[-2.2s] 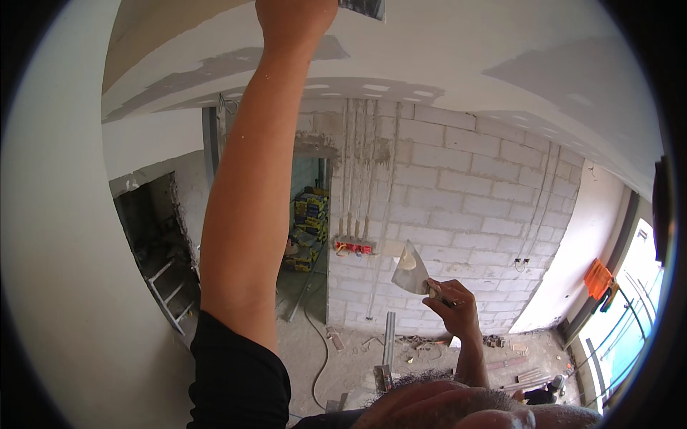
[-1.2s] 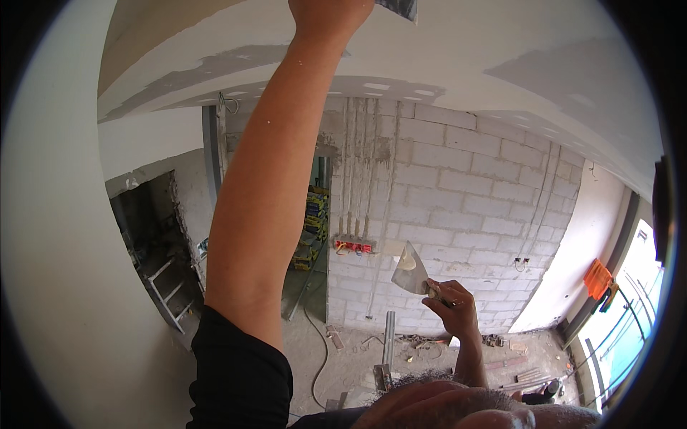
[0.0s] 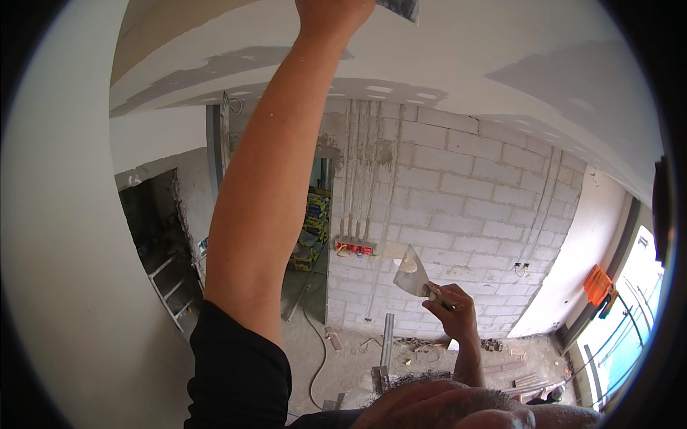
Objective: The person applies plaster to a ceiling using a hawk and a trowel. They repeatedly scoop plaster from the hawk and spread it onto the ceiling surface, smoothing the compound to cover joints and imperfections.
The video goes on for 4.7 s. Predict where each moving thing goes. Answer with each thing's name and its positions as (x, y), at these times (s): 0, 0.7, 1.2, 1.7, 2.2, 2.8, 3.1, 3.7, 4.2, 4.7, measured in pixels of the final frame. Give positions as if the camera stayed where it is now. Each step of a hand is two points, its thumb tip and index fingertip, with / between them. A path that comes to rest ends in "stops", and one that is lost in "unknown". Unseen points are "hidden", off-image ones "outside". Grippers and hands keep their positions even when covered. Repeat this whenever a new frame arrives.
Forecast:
dark rectangular metal plastering plate: (397, 8) (375, 9) (304, 7) (223, 16) (159, 44) (265, 239) (301, 247) (320, 257) (346, 279) (346, 287)
putty knife with yellow-black handle: (416, 278) (416, 278) (412, 277) (408, 275) (413, 279) (368, 281) (336, 283) (399, 251) (420, 258) (407, 278)
left hand: outside outside outside (207, 5)/(203, 5) (146, 46)/(144, 42) (268, 246)/(292, 233) (293, 275)/(303, 259) (307, 272)/(315, 266) (319, 284)/(320, 276) (323, 282)/(320, 267)
right hand: (426, 305)/(431, 286) (425, 304)/(430, 285) (422, 304)/(427, 284) (419, 301)/(423, 283) (423, 301)/(427, 283) (390, 303)/(389, 277) (366, 307)/(361, 282) (407, 280)/(407, 262) (438, 275)/(420, 272) (418, 287)/(392, 296)

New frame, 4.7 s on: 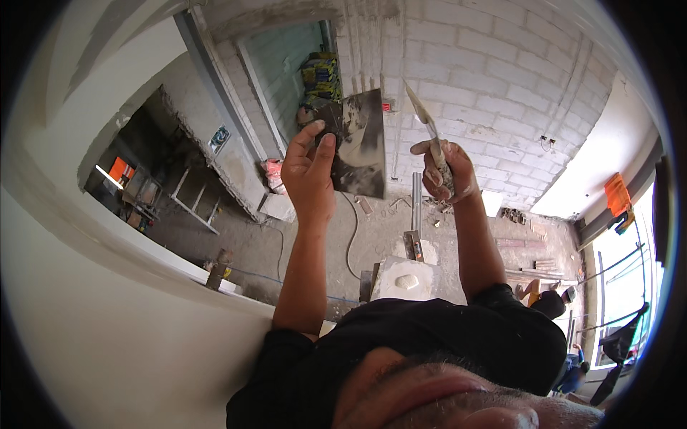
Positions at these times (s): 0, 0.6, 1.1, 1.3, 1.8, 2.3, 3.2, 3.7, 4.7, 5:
dark rectangular metal plastering plate: (353, 143) (341, 145) (307, 143) (307, 153) (285, 165) (288, 161) (287, 167) (289, 164) (295, 173) (290, 174)
putty knife with yellow-black handle: (430, 129) (384, 153) (396, 74) outside hidden hidden hidden hidden (326, 167) (324, 182)
left hand: (323, 141)/(318, 122) (322, 145)/(328, 132) (279, 150)/(285, 142) (283, 159)/(290, 152) (266, 166)/(277, 159) (270, 161)/(281, 154) (269, 167)/(281, 159) (272, 162)/(284, 157) (279, 174)/(291, 168) (272, 178)/(281, 172)
right hand: (445, 141)/(414, 151) (401, 155)/(391, 173) (412, 97)/(407, 104) outside unknown

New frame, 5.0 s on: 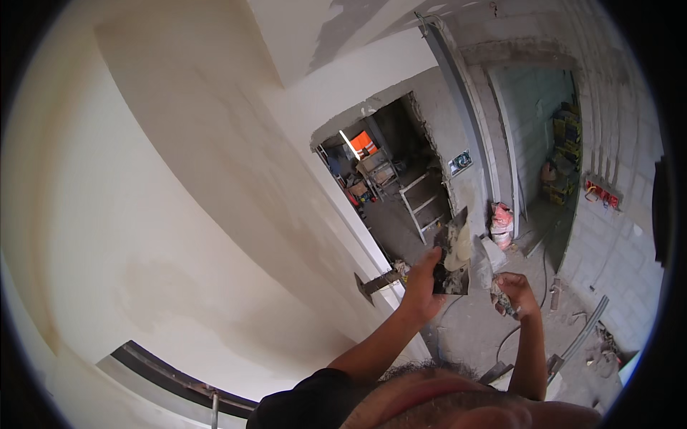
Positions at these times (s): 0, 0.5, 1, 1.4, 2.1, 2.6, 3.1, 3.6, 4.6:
dark rectangular metal plastering plate: (452, 255) (444, 274) (442, 274) (438, 274) (425, 268) (434, 297) (450, 305) (447, 313) (442, 301)
putty knife with yellow-black handle: (486, 273) (533, 284) (536, 287) (552, 302) (548, 345) (470, 358) (461, 376) (482, 314) (460, 255)
left hand: (435, 251)/(446, 250) (425, 275)/(432, 270) (427, 282)/(429, 271) (424, 286)/(427, 270) (421, 291)/(422, 270) (431, 316)/(431, 303) (430, 312)/(436, 305) (427, 311)/(438, 302) (428, 309)/(435, 289)
right hand: (501, 280)/(496, 286) (531, 296)/(531, 297) (541, 301)/(533, 302) (550, 318)/(546, 317) (546, 362)/(539, 363) (475, 388)/(472, 373) (460, 414)/(462, 392) (478, 340)/(479, 330) (492, 319)/(477, 284)

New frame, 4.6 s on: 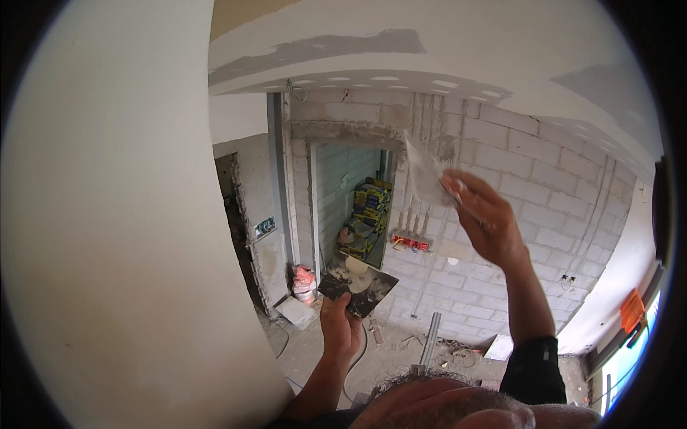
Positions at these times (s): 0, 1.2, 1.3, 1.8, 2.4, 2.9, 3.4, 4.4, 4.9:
putty knife with yellow-black handle: (433, 179) (425, 129) (425, 58) (291, 21) (303, 18) (360, 6) (320, 5) (278, 17) (312, 7)
right hand: (459, 209)/(453, 183) (456, 163)/(438, 143) (439, 101)/(426, 70) outside outside outside outside outside outside

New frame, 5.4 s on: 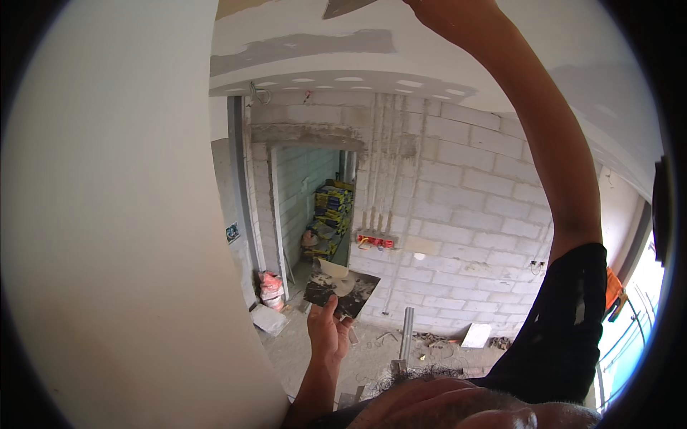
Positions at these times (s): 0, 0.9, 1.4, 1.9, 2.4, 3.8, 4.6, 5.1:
dark rectangular metal plastering plate: (341, 289) (340, 289) (345, 289) (339, 286) (327, 293) (325, 310) stops
putty knife with yellow-black handle: (345, 6) (403, 53) (368, 278) (416, 277) (390, 299) (184, 39) (184, 47) (181, 42)
left hand: (334, 298)/(331, 286) (328, 297)/(327, 286) (328, 295)/(336, 287) (327, 295)/(324, 280) (333, 307)/(332, 296) (325, 321)/(327, 342) (322, 321)/(325, 339) (323, 325)/(323, 326)
right hand: outside (459, 80)/(429, 56) (393, 298)/(381, 279) (426, 294)/(420, 284) (415, 298)/(398, 302) (211, 11)/(201, 9) (195, 26)/(190, 24) (196, 25)/(192, 23)

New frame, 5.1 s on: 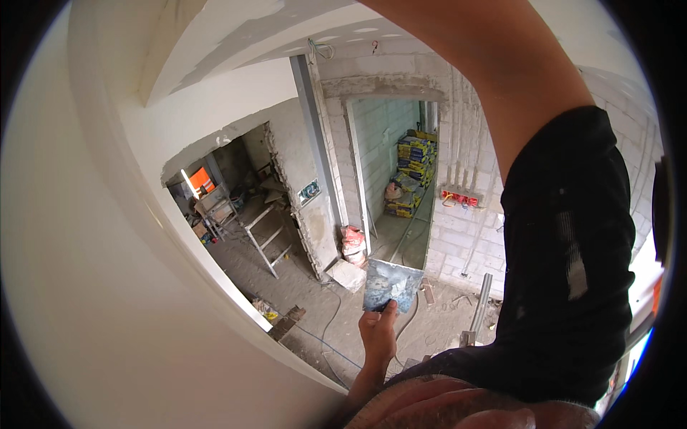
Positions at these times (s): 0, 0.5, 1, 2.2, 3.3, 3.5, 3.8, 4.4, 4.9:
dark rectangular metal plastering plate: (392, 286) (392, 287) (392, 287) (391, 286) (383, 289) (384, 290) (383, 293) (386, 287) (377, 304)
putty knife with yellow-black handle: (193, 18) (187, 14) (196, 18) outside outside outside outside (424, 240) (303, 212)
left hand: (391, 305)/(391, 305) (392, 304)/(392, 306) (392, 303)/(386, 316) (393, 303)/(385, 289) (378, 304)/(374, 288) (377, 305)/(374, 289) (377, 304)/(374, 288) (369, 304)/(369, 284) (365, 320)/(363, 313)

